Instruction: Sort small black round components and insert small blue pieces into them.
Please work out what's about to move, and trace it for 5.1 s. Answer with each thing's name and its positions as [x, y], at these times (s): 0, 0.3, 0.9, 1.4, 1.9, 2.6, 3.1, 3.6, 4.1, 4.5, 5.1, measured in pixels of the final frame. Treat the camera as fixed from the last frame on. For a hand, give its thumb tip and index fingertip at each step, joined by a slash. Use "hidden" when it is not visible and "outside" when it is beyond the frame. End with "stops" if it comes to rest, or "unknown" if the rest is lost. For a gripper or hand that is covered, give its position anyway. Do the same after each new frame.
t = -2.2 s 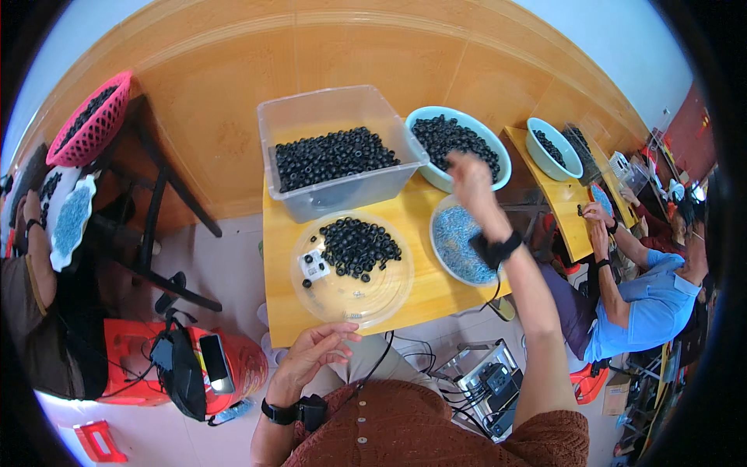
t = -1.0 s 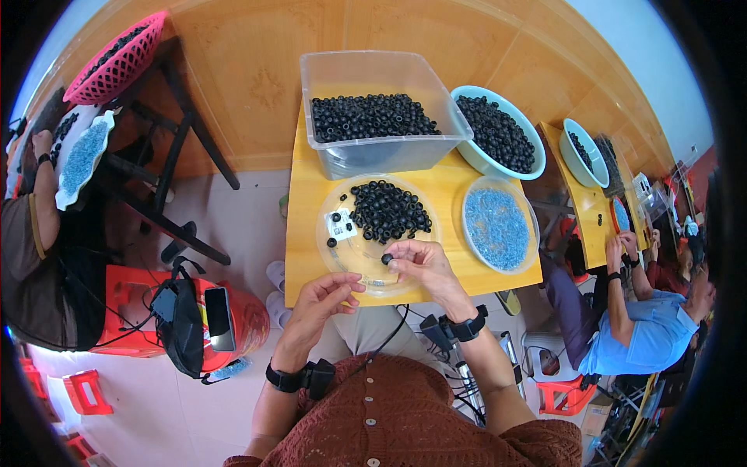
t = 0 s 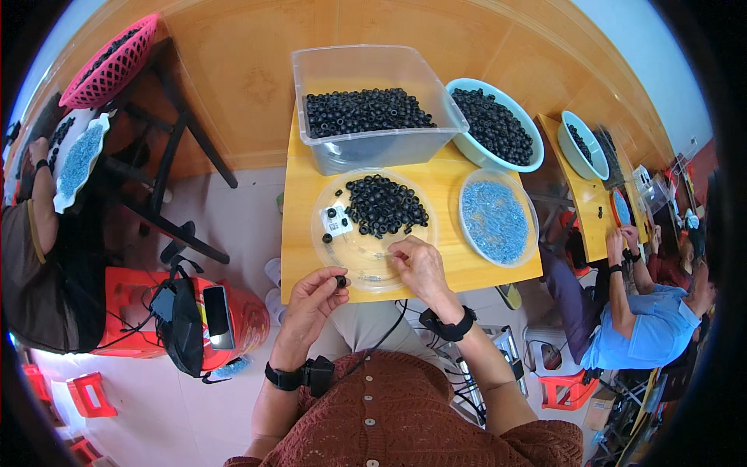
small black plastic wheel: [341, 281] [336, 281] [357, 283] [360, 292] [359, 285] [362, 288] [363, 290] [351, 290] [353, 287] [357, 284] [363, 285]
small black plastic wheel: hidden hidden hidden hidden hidden hidden hidden [408, 231] [405, 237] [377, 274] [372, 279]
small bluish metal pin: [383, 255] [380, 259] [373, 278] [366, 290] [369, 282] [368, 288] [367, 294] [354, 290] [356, 287] [361, 283] [367, 284]
left hand: [333, 281]/[342, 270] [327, 280]/[336, 270] [350, 280]/[357, 271] [357, 283]/[367, 281] [350, 283]/[362, 273] [358, 292]/[358, 279] [360, 295]/[360, 283] [346, 293]/[346, 281] [348, 292]/[351, 277] [349, 287]/[354, 274] [355, 289]/[361, 277]
right hand: [397, 258]/[394, 249] [389, 261]/[391, 254] [382, 279]/[383, 274] [371, 294]/[370, 281] [380, 287]/[380, 279] [378, 292]/[371, 281] [378, 296]/[374, 290] [417, 234]/[411, 227] [409, 243]/[403, 236] [382, 274]/[375, 268] [379, 280]/[371, 272]

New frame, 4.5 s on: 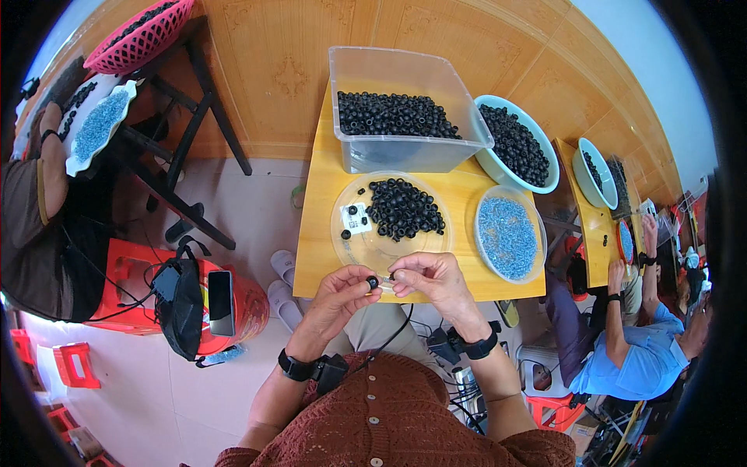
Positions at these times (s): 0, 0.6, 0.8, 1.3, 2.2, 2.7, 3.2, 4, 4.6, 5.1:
small black plastic wheel: [372, 283] [378, 285] [379, 285] [382, 287] [372, 285] [381, 317] [379, 310] [459, 259] [506, 223] [440, 259]
small black plastic wheel: [393, 276] [388, 280] [386, 282] [386, 288] [380, 287] [385, 317] [382, 311] [460, 262] [505, 227] [441, 267]
left hand: [364, 285]/[370, 273] [370, 288]/[376, 276] [373, 290]/[377, 278] [376, 291]/[379, 279] [372, 289]/[368, 278] [376, 316]/[377, 287] [373, 309]/[376, 287] [370, 286]/[382, 289] [332, 281]/[346, 280] [402, 265]/[415, 269]
right hand: [399, 275]/[391, 269] [395, 281]/[388, 273] [394, 284]/[386, 275] [395, 287]/[388, 279] [391, 290]/[381, 282] [388, 322]/[372, 314] [385, 321]/[377, 307] [390, 307]/[392, 289] [502, 233]/[508, 221] [442, 273]/[443, 247]

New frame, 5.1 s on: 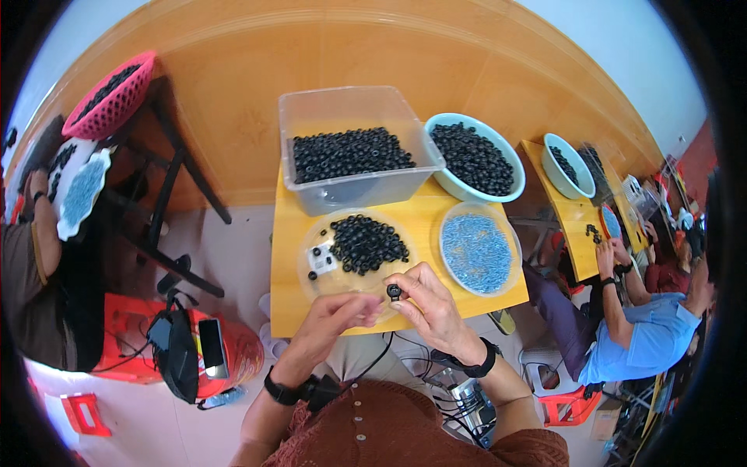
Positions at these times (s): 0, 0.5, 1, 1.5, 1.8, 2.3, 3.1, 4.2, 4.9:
small black plastic wheel: [393, 291] [384, 307] [376, 313] hidden hidden hidden hidden hidden hidden
small black plastic wheel: [396, 298] [387, 311] hidden hidden hidden hidden hidden hidden hidden
small black plastic wheel: hidden hidden hidden hidden hidden [378, 272] [330, 326] [343, 329] [338, 325]
small bluish metal pin: hidden hidden hidden hidden hidden hidden [371, 288] [348, 327] [341, 325]
left hand: [360, 301]/[376, 302] [376, 302]/[387, 303] [361, 304]/[378, 311] [324, 311]/[345, 315] [312, 313]/[330, 314] [317, 316]/[334, 316] [326, 330]/[330, 318] [343, 335]/[343, 323] [337, 330]/[334, 319]
right hand: [398, 303]/[394, 279] [385, 317]/[383, 292] [381, 322]/[383, 303] [501, 187]/[506, 173] [414, 252]/[408, 243] [381, 277]/[378, 267] [378, 295]/[373, 285] [353, 329]/[355, 323] [368, 279]/[365, 273]

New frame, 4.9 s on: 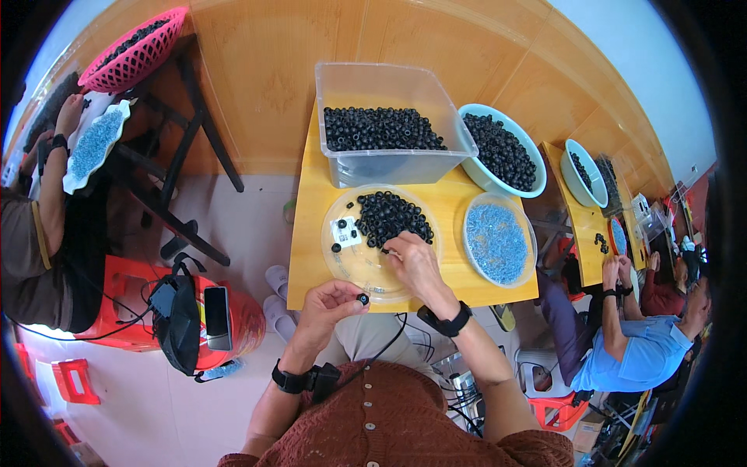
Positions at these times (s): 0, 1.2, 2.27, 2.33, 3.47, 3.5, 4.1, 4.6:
small black plastic wheel: [363, 299] [364, 298] [368, 294] [367, 290] [365, 320] [366, 320] [397, 286] hidden
small black plastic wheel: [385, 250] [373, 296] [372, 296] [371, 292] [369, 320] [370, 320] [400, 290] hidden
left hand: [361, 304]/[359, 292] [362, 304]/[361, 291] [367, 301]/[363, 292] [366, 297]/[361, 289] [360, 311]/[369, 314] [360, 311]/[369, 314] [360, 303]/[377, 306] [353, 301]/[370, 298]
right hand: [394, 255]/[392, 249] [382, 299]/[373, 290] [381, 298]/[374, 291] [380, 296]/[373, 289] [372, 328]/[371, 311] [373, 328]/[372, 310] [404, 297]/[403, 279] [481, 193]/[481, 177]

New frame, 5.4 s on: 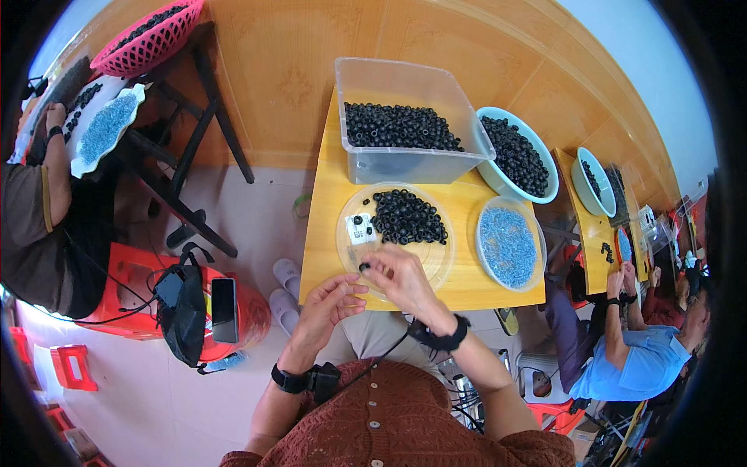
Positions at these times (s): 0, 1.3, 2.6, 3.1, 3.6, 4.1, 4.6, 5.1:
small black plastic wheel: [364, 267] hidden [364, 294] [361, 298] [355, 295] [362, 293] [370, 291] [372, 282]
small black plastic wheel: [369, 231] [369, 231] [369, 231] [368, 230] [367, 231] [379, 273] [372, 293] [375, 284]
small bluish metal pin: hidden [377, 255] [367, 298] [362, 297] [358, 295] hidden hidden hidden
right hand: [366, 273]/[364, 262] [393, 264]/[385, 261] [383, 303]/[378, 293] [376, 234]/[370, 229] [377, 239]/[367, 230] [385, 273]/[376, 267] [384, 291]/[375, 283] [389, 283]/[380, 276]

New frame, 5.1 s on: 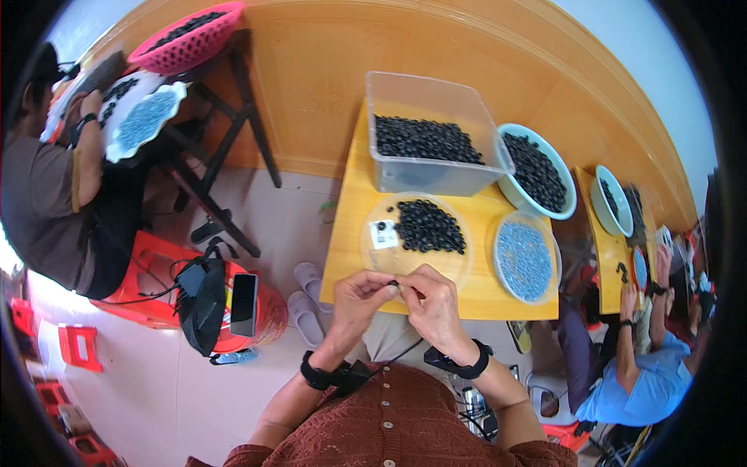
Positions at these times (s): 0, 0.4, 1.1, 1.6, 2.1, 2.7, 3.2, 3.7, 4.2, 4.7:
small black plastic wheel: [392, 284] [398, 287] [398, 286] [397, 285] [390, 286] [387, 336] [403, 311] [455, 283] [437, 289] [426, 301]
small black plastic wheel: [396, 285] [405, 287] [404, 285] [402, 283] [396, 286] [395, 338] [410, 315] [461, 287] [442, 292] [435, 302]
left hand: [393, 290]/[392, 280] [395, 293]/[394, 281] [395, 290]/[395, 281] [389, 288]/[391, 278] [390, 291]/[388, 282] [383, 336]/[393, 304] [386, 314]/[393, 295] [384, 300]/[389, 288] [432, 283]/[439, 290] [421, 289]/[426, 301]
right hand: [409, 287]/[400, 279] [409, 292]/[404, 282] [410, 288]/[408, 283] [410, 286]/[406, 283] [402, 287]/[402, 284] [391, 350]/[379, 330] [406, 324]/[402, 301] [449, 297]/[456, 278] [434, 300]/[440, 276] [428, 308]/[438, 294]

